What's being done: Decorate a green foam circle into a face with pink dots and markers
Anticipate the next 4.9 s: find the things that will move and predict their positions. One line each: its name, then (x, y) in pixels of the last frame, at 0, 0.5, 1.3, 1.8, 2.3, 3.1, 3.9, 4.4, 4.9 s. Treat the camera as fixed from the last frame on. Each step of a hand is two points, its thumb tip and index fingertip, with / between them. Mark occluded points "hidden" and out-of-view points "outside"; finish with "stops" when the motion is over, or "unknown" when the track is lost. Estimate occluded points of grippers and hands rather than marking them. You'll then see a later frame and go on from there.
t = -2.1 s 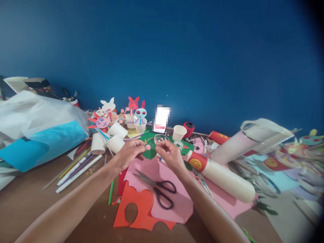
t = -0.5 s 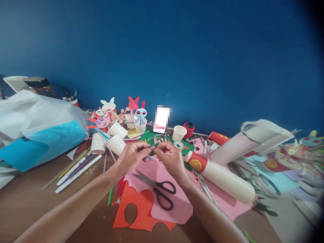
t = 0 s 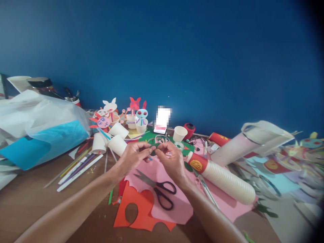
left hand: (156, 149)/(155, 152) (155, 151)/(155, 153) (151, 149)/(150, 151) (144, 151)/(147, 152) (150, 152)/(154, 155) (151, 147)/(152, 153) (149, 148)/(155, 151) (152, 149)/(156, 152) (155, 150)/(155, 155)

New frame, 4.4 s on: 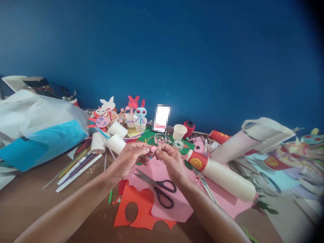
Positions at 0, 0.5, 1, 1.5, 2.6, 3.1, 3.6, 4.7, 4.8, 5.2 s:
black-handled scissors: (156, 185) (156, 185) (156, 185) (156, 185) (156, 185) (155, 185) (154, 186) (137, 161) (136, 162) (137, 164)
small pink foam dot: (153, 149) (154, 151) (154, 149) (154, 149) (154, 150) (136, 134) (133, 132) (143, 139) stops
left hand: (150, 149)/(155, 151) (154, 149)/(154, 154) (154, 148)/(154, 154) (147, 149)/(156, 150) (155, 150)/(154, 154) (137, 134)/(137, 138) (134, 132)/(134, 135) (144, 139)/(145, 142) stops
right hand: (156, 151)/(158, 156) (155, 151)/(157, 155) (157, 150)/(156, 154) (157, 148)/(158, 154) (156, 150)/(155, 153) (160, 191)/(162, 180) (159, 187)/(160, 182) (148, 161)/(136, 163) (146, 164)/(134, 165) (145, 172)/(133, 161)

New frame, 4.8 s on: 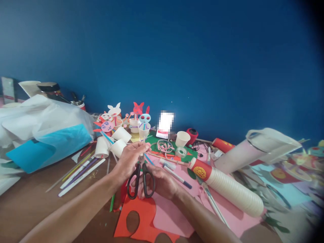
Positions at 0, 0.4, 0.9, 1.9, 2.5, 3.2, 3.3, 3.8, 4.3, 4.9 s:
black-handled scissors: (141, 169) (142, 171) (159, 150) (152, 163) stops
right hand: (151, 171)/(138, 171) (150, 179)/(137, 167) (162, 159)/(157, 146) (149, 180)/(150, 161) (149, 178)/(150, 161) (148, 177)/(150, 160) (148, 176)/(150, 160) (151, 177)/(151, 160) stops

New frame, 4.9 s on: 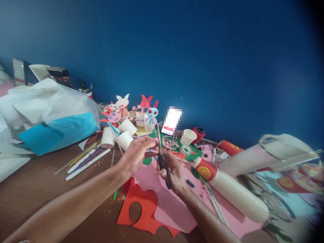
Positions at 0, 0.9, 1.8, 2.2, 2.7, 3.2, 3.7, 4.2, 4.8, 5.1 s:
black-handled scissors: (161, 158) (160, 158) (159, 159) (163, 158) (168, 159) (177, 143) (178, 146) (168, 152) (178, 146) (176, 147)
small pink foam dot: (156, 141) (153, 141) (149, 143) (150, 144) (154, 147) (158, 154) (162, 157) (161, 162) (166, 158) (166, 154)
left hand: (157, 142)/(156, 144) (154, 141)/(155, 143) (151, 143)/(151, 145) (152, 145)/(151, 148) (154, 149)/(154, 151) (161, 156)/(160, 160) (162, 162)/(162, 166) (160, 164)/(158, 168) (167, 158)/(168, 160) (164, 152)/(164, 155)
right hand: (158, 171)/(158, 156) (158, 172)/(158, 157) (157, 175)/(158, 158) (163, 175)/(161, 158) (172, 177)/(167, 159) (175, 155)/(174, 144) (170, 157)/(173, 146) (161, 166)/(166, 151) (167, 158)/(176, 147) (167, 155)/(175, 145)

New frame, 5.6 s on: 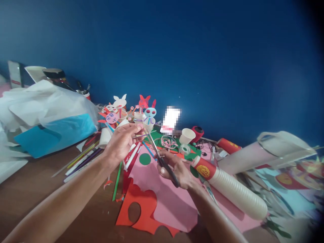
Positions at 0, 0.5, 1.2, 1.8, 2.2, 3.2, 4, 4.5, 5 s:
small pink foam dot: (142, 126) (150, 137) (153, 141) (140, 128) (141, 128) (144, 129) (143, 127) (143, 127) (145, 129)
left hand: (142, 128)/(143, 129) (151, 136)/(152, 138) (155, 141)/(155, 142) (143, 128)/(143, 130) (143, 127)/(142, 130) (145, 129)/(145, 132) (145, 128)/(145, 130) (144, 128)/(144, 128) (146, 131)/(145, 133)

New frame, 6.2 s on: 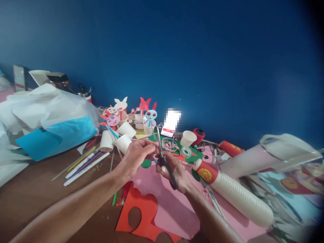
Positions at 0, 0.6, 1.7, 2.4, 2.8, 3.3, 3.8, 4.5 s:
black-handled scissors: (162, 158) (163, 159) (163, 160) (163, 161) (162, 160) (167, 153) (166, 157) (164, 160)
small pink foam dot: (156, 144) (156, 145) (154, 146) (153, 147) (153, 148) (148, 136) (154, 141) (156, 146)
left hand: (159, 145)/(156, 149) (158, 146)/(158, 148) (154, 148)/(154, 149) (153, 149)/(154, 150) (153, 149)/(153, 151) (149, 137)/(148, 140) (153, 141)/(154, 142) (158, 145)/(158, 146)
right hand: (159, 170)/(157, 157) (162, 170)/(158, 158) (161, 173)/(159, 162) (162, 173)/(159, 163) (161, 174)/(159, 163) (168, 162)/(162, 154) (168, 170)/(160, 157) (164, 173)/(158, 157)

